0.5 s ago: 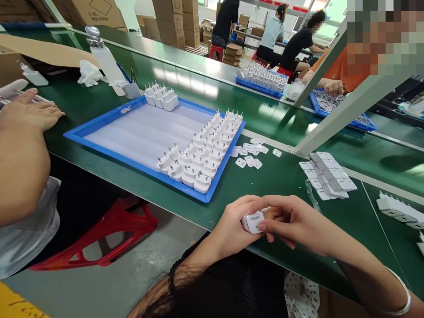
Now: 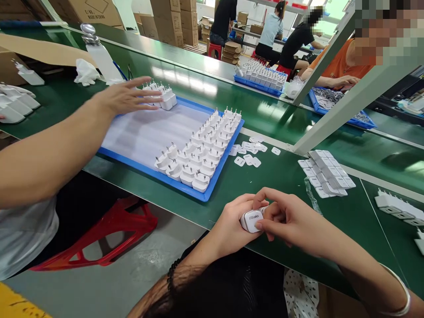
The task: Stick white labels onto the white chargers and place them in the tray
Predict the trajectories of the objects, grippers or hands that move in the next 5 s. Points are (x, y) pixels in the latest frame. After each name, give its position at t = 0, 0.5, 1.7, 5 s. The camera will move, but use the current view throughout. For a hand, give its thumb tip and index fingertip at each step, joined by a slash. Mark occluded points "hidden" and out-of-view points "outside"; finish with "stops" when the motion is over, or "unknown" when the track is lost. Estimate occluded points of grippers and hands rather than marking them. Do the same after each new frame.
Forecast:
pair of white chargers: (409, 212) (409, 212) (409, 212) (377, 182)
left hand: (271, 228)/(272, 212) (272, 227)/(272, 209) (274, 238)/(274, 216) (247, 205)/(288, 186)
right hand: (258, 224)/(256, 217) (260, 213)/(255, 191) (252, 239)/(240, 196) (358, 180)/(374, 180)

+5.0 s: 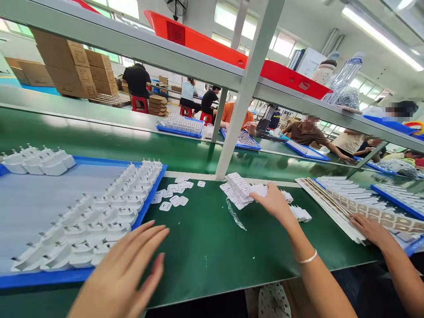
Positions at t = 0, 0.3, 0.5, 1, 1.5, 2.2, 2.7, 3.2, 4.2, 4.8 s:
pair of white chargers: (259, 191) (207, 258) (195, 257) (161, 254) (154, 252) (178, 257) (175, 253) (167, 257) (170, 259) (174, 259)
white square label: hidden hidden hidden hidden hidden hidden (203, 223) (192, 236) (185, 248) (189, 250)
white square label: hidden hidden hidden hidden hidden (188, 238) (182, 236) (173, 237) (178, 238) (181, 238)
left hand: (154, 262)/(170, 230) (200, 261)/(214, 236) (192, 262)/(203, 241) (184, 255)/(179, 242) (178, 253)/(173, 242) (194, 267)/(192, 247) (190, 262)/(188, 245) (184, 256)/(180, 240) (181, 260)/(179, 242) (182, 262)/(182, 242)
right hand: (251, 193)/(260, 190) (200, 270)/(207, 255) (194, 280)/(184, 248) (177, 180)/(178, 177) (186, 209)/(189, 203) (198, 216)/(193, 223) (201, 231)/(191, 221) (190, 236)/(194, 244) (183, 246)/(197, 253) (185, 247)/(204, 252)

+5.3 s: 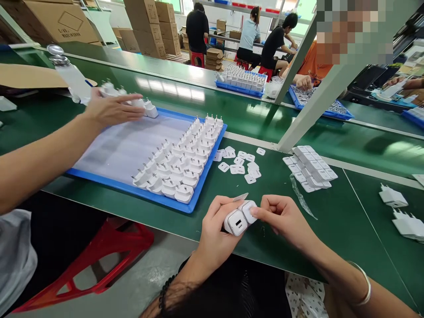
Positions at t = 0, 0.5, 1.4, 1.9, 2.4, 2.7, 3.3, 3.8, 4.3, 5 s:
white square label: (250, 211) (255, 215) (259, 220) (246, 205) (248, 206) (248, 208) (251, 209) (250, 209) (255, 216) (251, 216)
white square label: hidden hidden (261, 192) (243, 223) (242, 222) (243, 224) (244, 224) (242, 222) (237, 223) (235, 221)
white square label: (241, 197) (246, 200) (248, 203) (238, 196) (239, 198) (241, 198) (242, 201) (241, 200) (244, 201) hidden
left hand: (248, 220)/(247, 204) (255, 226)/(253, 209) (259, 235)/(255, 213) (240, 217)/(244, 202) (237, 218)/(245, 204) (240, 218)/(246, 205) (240, 219)/(248, 206) (241, 219)/(247, 205) (251, 225)/(252, 209) (255, 229)/(250, 212)
right hand: (248, 212)/(273, 221) (241, 212)/(260, 213) (264, 187)/(259, 193) (244, 222)/(251, 221) (243, 219)/(254, 218) (242, 221)/(260, 214) (243, 221)/(262, 216) (241, 218)/(265, 219) (236, 230)/(244, 194) (237, 221)/(234, 195)

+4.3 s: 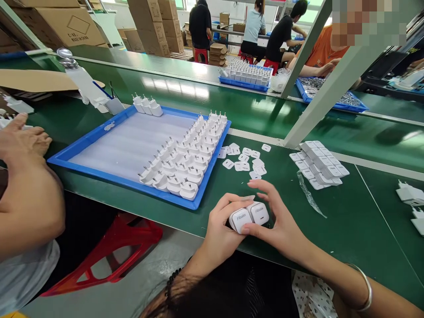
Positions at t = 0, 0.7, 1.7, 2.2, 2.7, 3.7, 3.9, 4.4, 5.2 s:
pair of white chargers: (250, 217) (246, 217) (163, 110) (171, 111) (167, 137) hidden hidden hidden hidden
white square label: (248, 198) hidden hidden hidden hidden (150, 114) (236, 173) hidden hidden
pair of white chargers: hidden hidden hidden hidden hidden outside outside outside (302, 225)
left hand: (256, 222)/(256, 205) (260, 225)/(255, 209) (170, 106)/(177, 110) (157, 109)/(163, 111) (172, 134)/(177, 135) (157, 127)/(163, 120) (230, 175)/(241, 172) (248, 165)/(247, 159) (284, 219)/(296, 206)
right hand: (241, 226)/(248, 190) (241, 218)/(239, 192) (160, 124)/(170, 101) (165, 114)/(166, 112) (158, 130)/(159, 130) (255, 161)/(256, 158) (259, 166)/(260, 165) (386, 189)/(403, 182) (285, 233)/(278, 185)

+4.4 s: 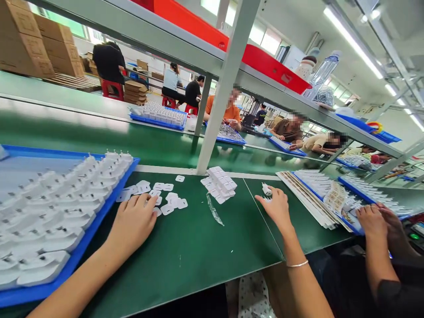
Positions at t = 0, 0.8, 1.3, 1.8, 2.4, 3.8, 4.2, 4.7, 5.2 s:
pair of white chargers: (268, 200) (183, 252) (119, 259) (126, 268) (133, 268) (136, 267) (135, 268) (136, 269) (132, 270)
white square label: hidden hidden (181, 209) (170, 235) (155, 256) (158, 257) (158, 256) (160, 258) (154, 264)
left hand: (156, 208)/(159, 202) (188, 254)/(198, 234) (150, 260)/(147, 243) (155, 268)/(156, 245) (158, 267)/(157, 246) (159, 268)/(159, 248) (160, 266)/(159, 247) (160, 269)/(159, 249) (157, 280)/(155, 255)
right hand: (255, 197)/(261, 190) (186, 268)/(182, 221) (180, 218)/(181, 210) (167, 232)/(172, 237) (151, 256)/(155, 253) (155, 254)/(169, 245) (155, 255)/(166, 247) (154, 261)/(166, 247) (152, 274)/(151, 255)

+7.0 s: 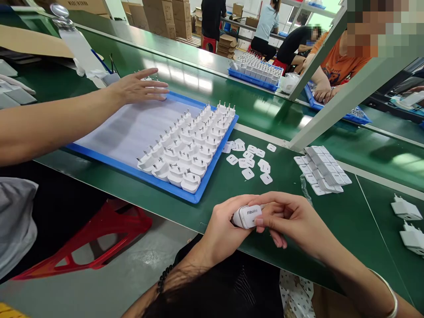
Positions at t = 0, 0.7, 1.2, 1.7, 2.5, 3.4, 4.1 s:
pair of white chargers: (244, 217) (245, 219) (247, 218) (247, 221) (255, 222) (250, 215) (188, 105)
white square label: (251, 216) (251, 218) (250, 218) (250, 220) (249, 222) (242, 214) hidden
left hand: (259, 220)/(263, 205) (260, 223)/(264, 207) (261, 223)/(264, 209) (262, 223)/(267, 212) (256, 224)/(266, 215) (265, 229)/(264, 207) (204, 108)/(193, 103)
right hand: (253, 220)/(247, 210) (250, 225)/(249, 214) (252, 224)/(257, 215) (249, 226)/(257, 224) (238, 227)/(240, 208) (241, 219)/(243, 195) (262, 178)/(253, 179)

